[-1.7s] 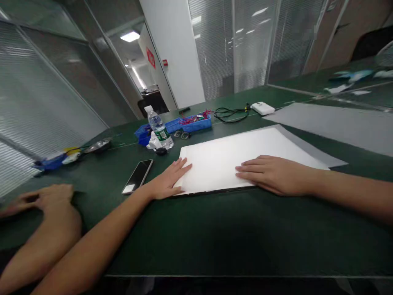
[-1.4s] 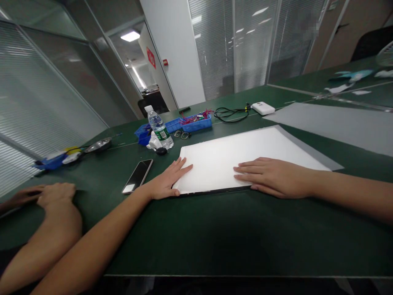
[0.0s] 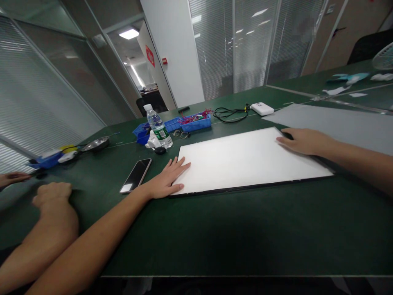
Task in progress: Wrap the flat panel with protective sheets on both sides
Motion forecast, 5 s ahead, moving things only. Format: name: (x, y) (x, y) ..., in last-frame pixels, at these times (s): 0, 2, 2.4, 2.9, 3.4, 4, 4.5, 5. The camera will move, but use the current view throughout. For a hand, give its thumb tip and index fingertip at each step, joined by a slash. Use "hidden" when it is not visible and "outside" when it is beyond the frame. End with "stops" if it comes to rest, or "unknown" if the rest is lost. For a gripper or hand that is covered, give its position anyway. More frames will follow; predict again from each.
translucent white protective sheet: (238, 159) (232, 161) (198, 169) (186, 155) hidden hidden hidden hidden
translucent white protective sheet: (344, 126) hidden (276, 145) (253, 156) (244, 156) (242, 157) stops

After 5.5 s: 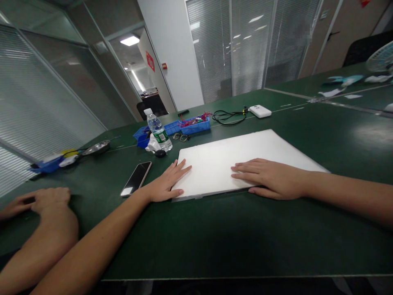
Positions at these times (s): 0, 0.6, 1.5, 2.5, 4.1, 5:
left hand: (185, 194)/(191, 167) (182, 206)/(191, 169) (183, 200)/(193, 174) (183, 184)/(187, 164) (183, 181)/(183, 163) (184, 181)/(183, 163)
right hand: (250, 190)/(230, 179) (250, 190)/(232, 179) (250, 189)/(233, 178) (269, 144)/(273, 134) (268, 146)/(268, 137) (267, 149)/(267, 140)

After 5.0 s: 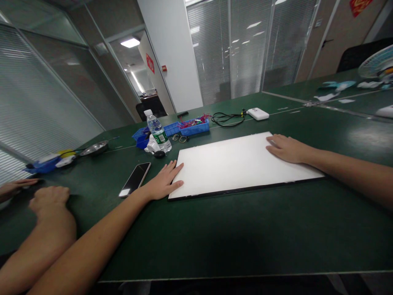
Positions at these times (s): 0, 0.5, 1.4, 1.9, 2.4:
right hand: (265, 151)/(265, 142) (265, 151)/(265, 142) (265, 151)/(265, 141) (266, 147)/(271, 138) (274, 130)/(275, 127)

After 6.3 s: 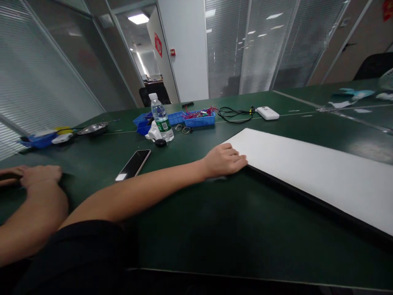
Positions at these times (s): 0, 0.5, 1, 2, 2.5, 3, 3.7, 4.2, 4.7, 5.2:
black flat panel: (301, 194) (333, 175) (325, 170) (311, 169) (272, 175) (262, 168) (241, 151) (241, 150) (192, 145) (192, 145)
translucent white protective sheet: (310, 166) (336, 149) (345, 139) (341, 130) (343, 130) (343, 129) (344, 130) (349, 136) stops
translucent white protective sheet: hidden hidden hidden hidden hidden hidden hidden (322, 149) (304, 138) (263, 149)
left hand: (244, 163)/(243, 164) (285, 155)/(283, 156) (285, 148)/(291, 145) (244, 172)/(256, 164) (200, 190)/(215, 177) (208, 205)/(223, 180) (211, 183)/(211, 167) (209, 176)/(209, 162) stops

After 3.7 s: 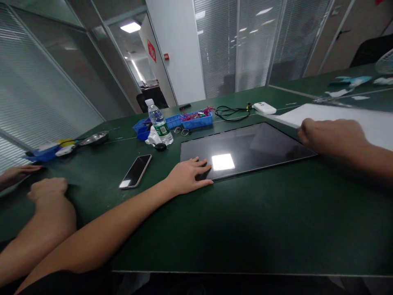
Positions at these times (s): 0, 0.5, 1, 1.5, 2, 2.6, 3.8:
black flat panel: (239, 148) (239, 147) (190, 146) stops
translucent white protective sheet: hidden (321, 139) (302, 130) (262, 144) (248, 147) (248, 143) (239, 147)
left hand: (213, 183)/(211, 167) (210, 176)/(210, 162) (210, 176)/(209, 162) (209, 176)/(208, 160) (206, 179)/(213, 173) (204, 170)/(208, 168) (210, 173)/(201, 161)
right hand: (297, 131)/(306, 134) (274, 144)/(280, 139) (284, 141)/(290, 142) (262, 171)/(251, 165) (263, 174)/(244, 162) (264, 164)/(251, 156) (271, 153)/(262, 141)

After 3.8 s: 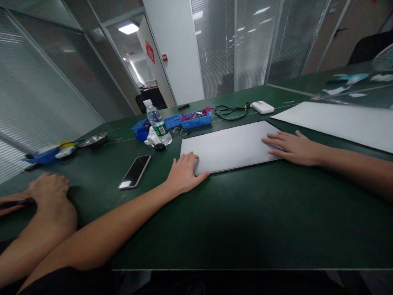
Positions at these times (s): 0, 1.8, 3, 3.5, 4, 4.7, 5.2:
translucent white protective sheet: (236, 146) (238, 145) (195, 146) hidden hidden hidden hidden
translucent white protective sheet: hidden hidden (270, 141) (252, 146) (246, 146) (242, 146) (240, 145)
left hand: (208, 173)/(200, 160) (209, 171)/(201, 158) (208, 171)/(197, 153) (207, 175)/(202, 155) (201, 171)/(205, 171) (200, 170)/(206, 166) (198, 168)/(202, 170)
right hand: (269, 151)/(260, 140) (302, 131)/(310, 132) (268, 160)/(262, 157) (266, 165)/(256, 162) (267, 163)/(255, 162) (269, 162)/(258, 161) (272, 159)/(259, 160)

